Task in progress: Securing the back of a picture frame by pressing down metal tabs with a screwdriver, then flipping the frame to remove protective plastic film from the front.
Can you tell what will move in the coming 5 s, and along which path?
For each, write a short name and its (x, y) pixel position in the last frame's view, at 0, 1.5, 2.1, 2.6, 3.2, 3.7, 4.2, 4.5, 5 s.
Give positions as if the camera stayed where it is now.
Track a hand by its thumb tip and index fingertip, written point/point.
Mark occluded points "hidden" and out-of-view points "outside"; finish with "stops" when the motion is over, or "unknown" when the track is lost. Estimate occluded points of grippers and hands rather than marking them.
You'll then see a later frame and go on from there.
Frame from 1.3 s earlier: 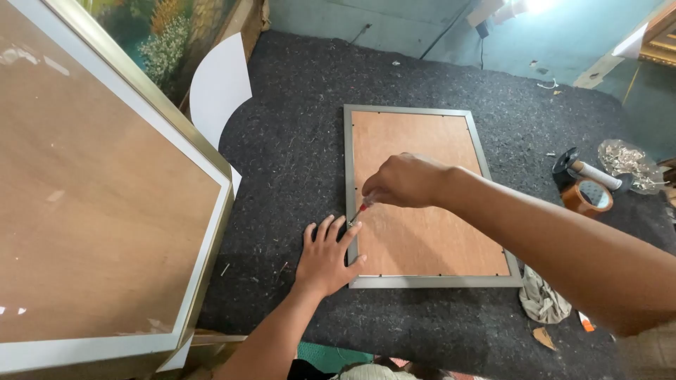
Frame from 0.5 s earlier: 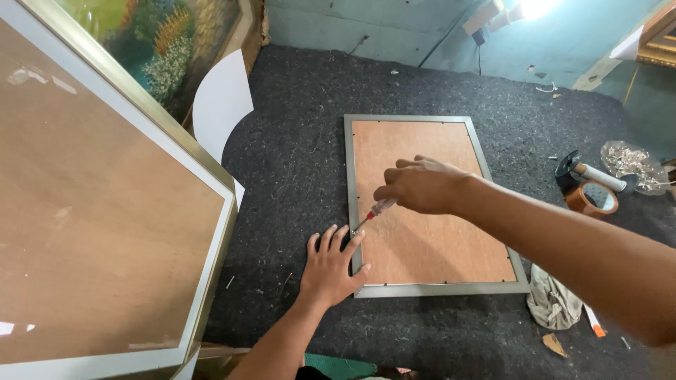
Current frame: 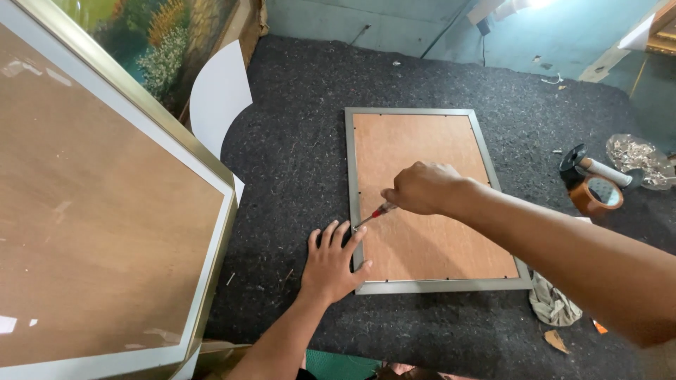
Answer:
screwdriver with clear and red handle: (379, 211) (373, 207) (372, 204) (367, 211) (367, 212) (367, 210) (368, 205) (371, 204) (365, 203)
right hand: (386, 198)/(402, 204) (368, 188)/(380, 191) (381, 192)/(383, 183) (372, 206)/(373, 202) (371, 200)/(380, 206) (374, 205)/(373, 204) (375, 191)/(371, 192) (371, 181)/(386, 186) (364, 186)/(373, 192)

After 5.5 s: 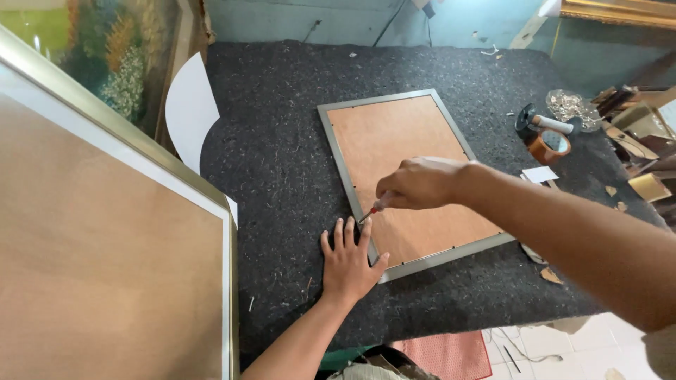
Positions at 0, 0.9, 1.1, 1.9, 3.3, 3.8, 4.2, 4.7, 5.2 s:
screwdriver with clear and red handle: (375, 208) (381, 202) (387, 202) (397, 195) (394, 200) (389, 206) (388, 206) (378, 208) (381, 205)
left hand: (386, 256)/(368, 220) (391, 255)/(370, 220) (392, 254)/(374, 218) (399, 252)/(381, 214) (386, 248)/(373, 217) (385, 249)/(375, 221) (386, 250)/(375, 219) (385, 250)/(370, 219) (384, 251)/(369, 221)
right hand: (384, 205)/(383, 205) (392, 193)/(387, 198) (390, 188)/(393, 196) (416, 186)/(397, 193) (415, 202)/(399, 190) (395, 203)/(385, 205) (396, 200)/(392, 194) (382, 198)/(382, 202) (382, 201)/(383, 204)

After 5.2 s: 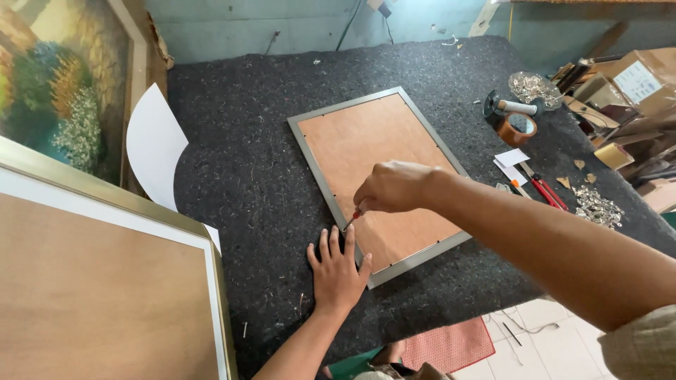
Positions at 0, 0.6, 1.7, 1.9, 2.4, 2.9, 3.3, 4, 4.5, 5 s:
right hand: (359, 209)/(361, 211) (357, 212)/(357, 214) (364, 198)/(374, 200) (362, 196)/(365, 184) (356, 190)/(362, 195) (354, 183)/(368, 186) (353, 197)/(365, 199) (369, 206)/(354, 199) (367, 192)/(372, 182) (364, 200)/(351, 187)

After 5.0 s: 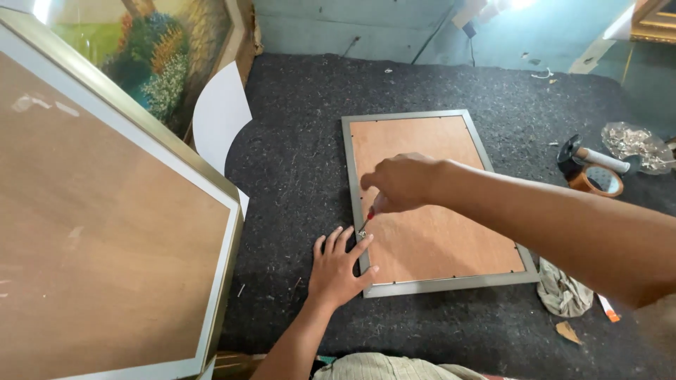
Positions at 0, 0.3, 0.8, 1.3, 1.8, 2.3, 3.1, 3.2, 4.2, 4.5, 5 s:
right hand: (373, 206)/(367, 191) (368, 194)/(381, 199) (377, 200)/(376, 205) (374, 192)/(409, 204) (383, 198)/(405, 204) (376, 201)/(393, 211) (403, 209)/(384, 198) (394, 204)/(382, 214) (409, 199)/(388, 200) (377, 188)/(393, 197) (366, 195)/(383, 207)

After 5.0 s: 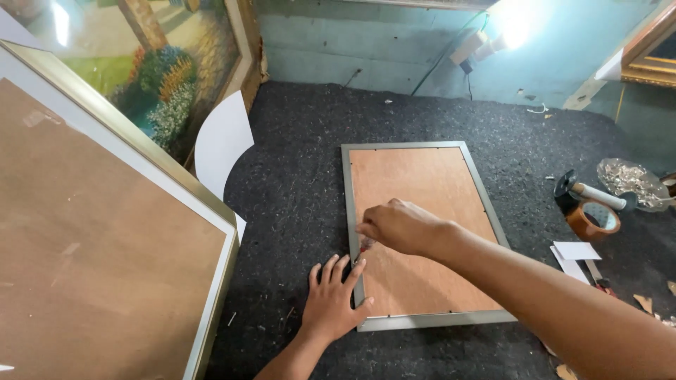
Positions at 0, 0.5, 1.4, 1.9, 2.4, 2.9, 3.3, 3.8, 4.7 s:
right hand: (355, 228)/(372, 240) (363, 226)/(378, 241) (369, 246)/(374, 249) (367, 243)/(368, 247) (372, 242)/(369, 245) (383, 236)/(375, 243) (384, 236)/(368, 247) (386, 239)/(368, 236) (376, 229)/(388, 239)

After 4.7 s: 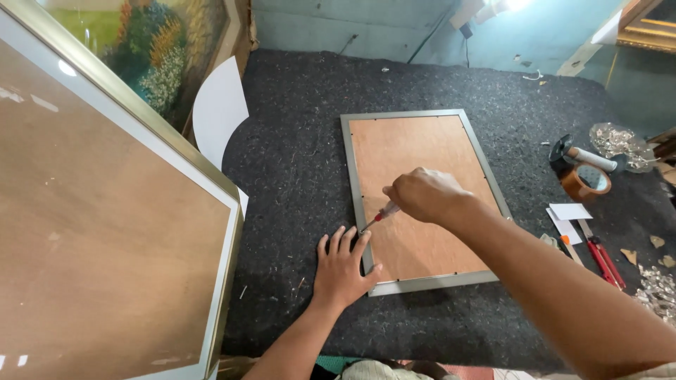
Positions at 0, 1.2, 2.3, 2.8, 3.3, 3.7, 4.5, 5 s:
right hand: (389, 196)/(400, 206) (406, 218)/(389, 216) (391, 200)/(388, 190) (388, 188)/(413, 197) (386, 200)/(395, 208) (402, 195)/(387, 202) (370, 195)/(395, 208) (401, 194)/(387, 198)

